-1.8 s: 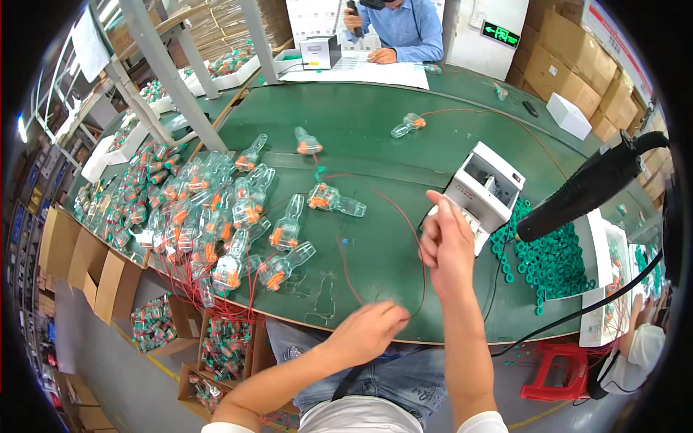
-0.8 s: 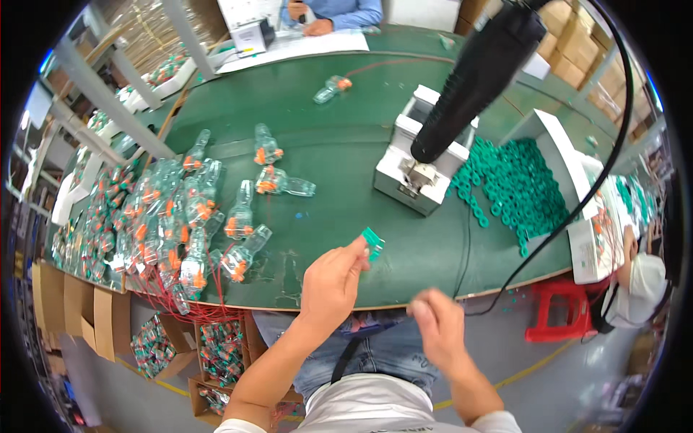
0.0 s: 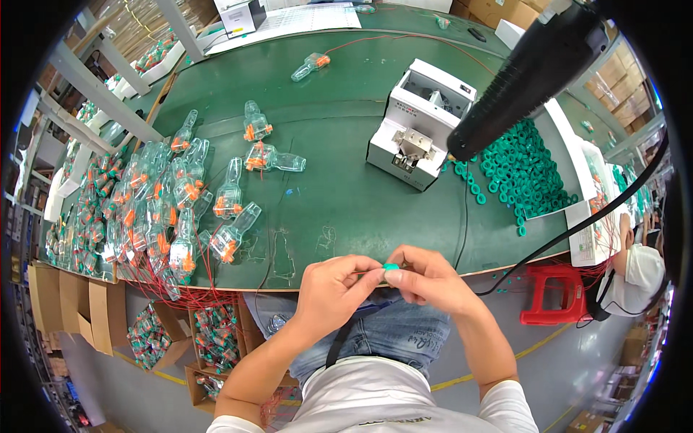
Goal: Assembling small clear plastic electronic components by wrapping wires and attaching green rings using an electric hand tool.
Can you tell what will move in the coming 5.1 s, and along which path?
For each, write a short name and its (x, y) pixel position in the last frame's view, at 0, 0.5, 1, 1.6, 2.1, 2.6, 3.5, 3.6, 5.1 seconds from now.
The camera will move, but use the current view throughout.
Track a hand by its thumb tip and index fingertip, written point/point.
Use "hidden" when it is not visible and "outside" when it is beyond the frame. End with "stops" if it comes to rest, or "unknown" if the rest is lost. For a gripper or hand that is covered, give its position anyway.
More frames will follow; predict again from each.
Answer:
black electric screwdriver: (525, 81) (525, 81) (525, 81) (525, 81) (455, 93) (424, 179) (503, 54) stops
clear plastic component with red wire and green plug: (256, 122) (254, 124) (253, 123) (255, 119) (253, 122) (254, 120) (251, 121) (250, 122) (313, 254)
left hand: (375, 272)/(374, 272) (378, 275)/(381, 272) (368, 286)/(376, 274) (373, 259)/(369, 247) (380, 244)/(376, 231) (380, 243)/(372, 234) (394, 274)/(391, 265) (395, 279)/(392, 268) (321, 274)/(302, 234)
right hand: (393, 266)/(391, 279) (397, 258)/(386, 278) (387, 271)/(383, 285) (470, 96)/(529, 74) (462, 79)/(440, 48) (425, 205)/(393, 139) (407, 263)/(401, 269) (407, 266)/(401, 270) (417, 225)/(412, 220)

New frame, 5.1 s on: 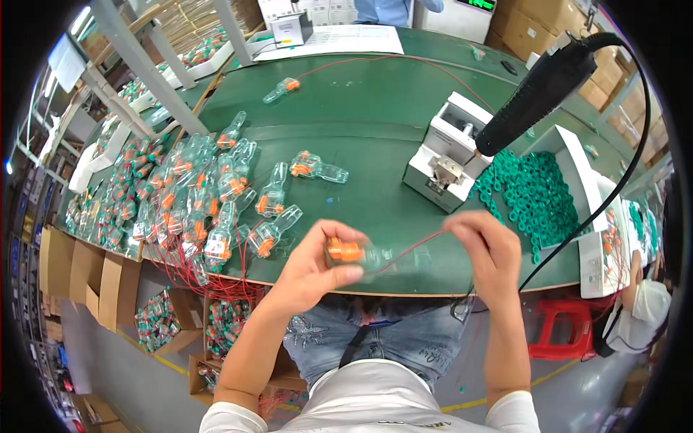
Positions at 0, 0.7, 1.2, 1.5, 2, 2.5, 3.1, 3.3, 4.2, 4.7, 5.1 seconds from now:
clear plastic component with red wire and green plug: (355, 254) (359, 266) (306, 199) (364, 235) (358, 251) (363, 308) (365, 328) (357, 346) (351, 257) (383, 267) (377, 277)
left hand: (359, 273)/(347, 235) (337, 279)/(333, 254) (294, 199)/(322, 173) (346, 230)/(371, 213) (351, 269)/(342, 235) (345, 305)/(339, 282) (341, 312)/(336, 290) (335, 348)/(337, 331) (366, 278)/(361, 236) (392, 277)/(382, 253) (391, 283)/(387, 268)
right hand: (447, 239)/(442, 235) (501, 252)/(489, 252) (404, 357)/(402, 347) (379, 293)/(388, 272) (418, 280)/(417, 275) (376, 324)/(375, 319) (372, 324)/(375, 315) (380, 304)/(382, 304) (396, 298)/(393, 285) (390, 308)/(400, 294) (495, 231)/(500, 229)

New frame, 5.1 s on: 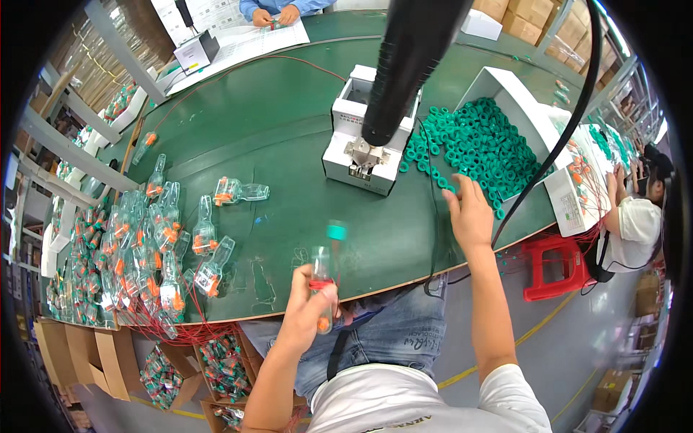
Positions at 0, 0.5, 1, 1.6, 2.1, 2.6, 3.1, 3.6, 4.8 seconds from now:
clear plastic component with red wire and green plug: (322, 288) (329, 263) (334, 267) (322, 270) (310, 276) (307, 293) (297, 355) hidden hidden
clear plastic component with red wire and green plug: (379, 67) (379, 67) (379, 67) (379, 67) (379, 67) (379, 67) (379, 67) (379, 67) (236, 113)
small green ring: hidden (355, 297) (358, 304) (325, 301) hidden hidden hidden hidden hidden
small green ring: hidden hidden hidden hidden hidden (344, 313) (325, 372) hidden hidden
left hand: (337, 292)/(331, 275) (337, 259)/(326, 247) (343, 265)/(328, 252) (315, 263)/(322, 243) (303, 261)/(313, 251) (312, 286)/(317, 273) (297, 353)/(299, 344) (163, 369)/(162, 370) (299, 108)/(290, 106)
right hand: (441, 199)/(447, 194) (359, 301)/(357, 282) (359, 305)/(364, 293) (443, 190)/(449, 180) (411, 237)/(412, 229) (344, 310)/(343, 300) (328, 365)/(326, 362) (351, 271)/(348, 270) (341, 281)/(337, 272)

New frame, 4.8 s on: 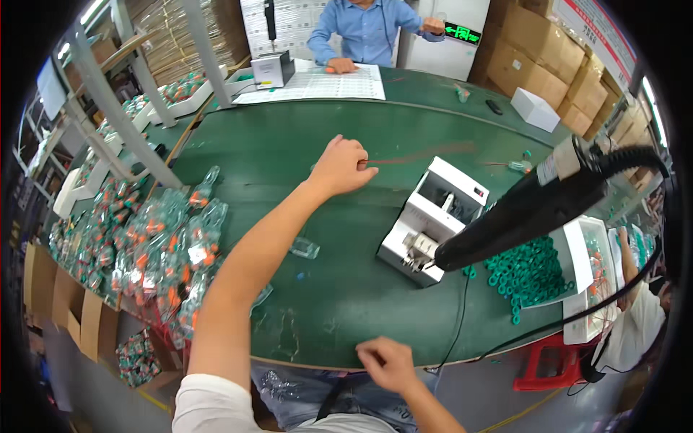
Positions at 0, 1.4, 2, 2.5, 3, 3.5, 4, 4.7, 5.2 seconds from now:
black electric screwdriver: (525, 208) (525, 208) (525, 208) (525, 208) (525, 208) (480, 189) (439, 273) (522, 282) (541, 234)
clear plastic component with red wire and green plug: (315, 169) (312, 225) (309, 252) (310, 254) (311, 249) (310, 247) (310, 246) (311, 244) (345, 264)
left hand: (369, 176)/(360, 171) (357, 207)/(364, 212) (365, 348)/(367, 339) (373, 373)/(375, 365) (377, 378)/(383, 363) (378, 332)/(379, 321) (381, 329)/(379, 318) (399, 348)/(387, 342) (331, 261)/(330, 245)
right hand: (363, 351)/(363, 343) (343, 394)/(347, 393) (395, 343)/(399, 346) (388, 366)/(389, 370) (382, 370)/(387, 377) (471, 191)/(471, 174) (440, 304)/(426, 234) (531, 319)/(515, 225) (361, 338)/(399, 297)

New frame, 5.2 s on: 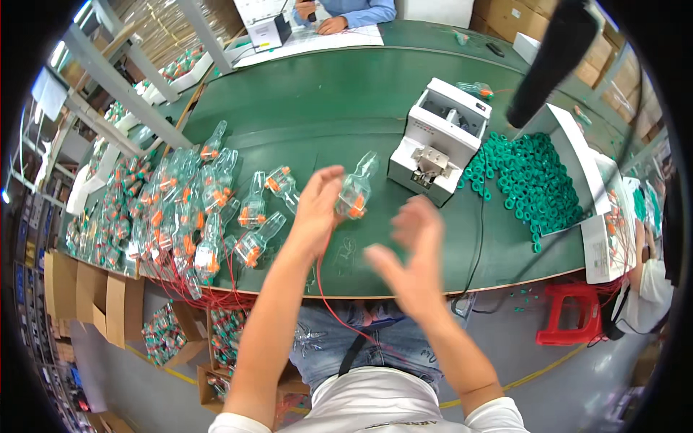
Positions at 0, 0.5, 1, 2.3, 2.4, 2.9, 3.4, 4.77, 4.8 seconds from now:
clear plastic component with red wire and green plug: (356, 188) (361, 305) (352, 357) (333, 306) (351, 291) (347, 260) (351, 264) (376, 266) (380, 268)
left hand: (341, 181)/(340, 169) (337, 302)/(336, 271) (331, 350)/(332, 328) (333, 322)/(350, 287) (341, 310)/(354, 269) (355, 276)/(347, 249) (362, 277)/(344, 252) (383, 265)/(386, 253) (385, 268)/(389, 256)
right hand: (377, 254)/(414, 208) (378, 291)/(382, 284) (357, 340)/(364, 332) (346, 316)/(362, 310) (356, 314)/(367, 316) (365, 279)/(369, 276) (378, 302)/(382, 282) (394, 299)/(397, 289) (394, 301)/(398, 291)

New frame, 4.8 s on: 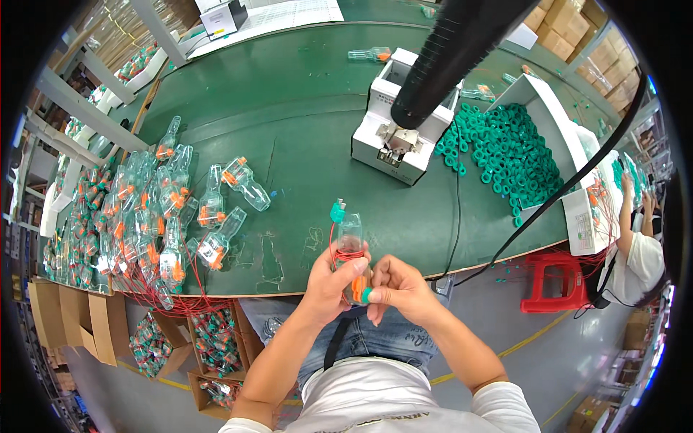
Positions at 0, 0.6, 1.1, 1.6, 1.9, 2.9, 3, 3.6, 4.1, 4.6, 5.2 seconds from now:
black electric screwdriver: (455, 52) (455, 52) (455, 52) (455, 52) (455, 52) (455, 52) (455, 52) (455, 52) (455, 52) (455, 52) (439, 69)
clear plastic component with red wire and green plug: (351, 258) (329, 249) (325, 243) (325, 273) (275, 359) hidden hidden hidden hidden hidden hidden
clear plastic component with red wire and green plug: (370, 54) (370, 54) (370, 54) (370, 54) (370, 54) (370, 54) (370, 54) (259, 69) (241, 146) (239, 149) (254, 142)
small green ring: hidden hidden (426, 224) (343, 317) hidden hidden hidden hidden hidden hidden hidden
left hand: (356, 258)/(359, 243) (312, 238)/(333, 224) (318, 229)/(323, 230) (338, 277)/(316, 270) (269, 349)/(273, 349) (362, 54)/(366, 36) (373, 68)/(376, 52) (341, 243)/(341, 228) (377, 265)/(378, 239) (343, 229)/(344, 208) (373, 256)/(373, 234)
right hand: (369, 292)/(373, 281) (457, 171)/(462, 158) (422, 233)/(426, 225) (339, 324)/(341, 302) (340, 338)/(333, 320) (405, 264)/(405, 262) (404, 265)/(405, 263) (357, 198)/(354, 164) (319, 336)/(326, 346) (337, 365)/(341, 340) (429, 64)/(423, 37)

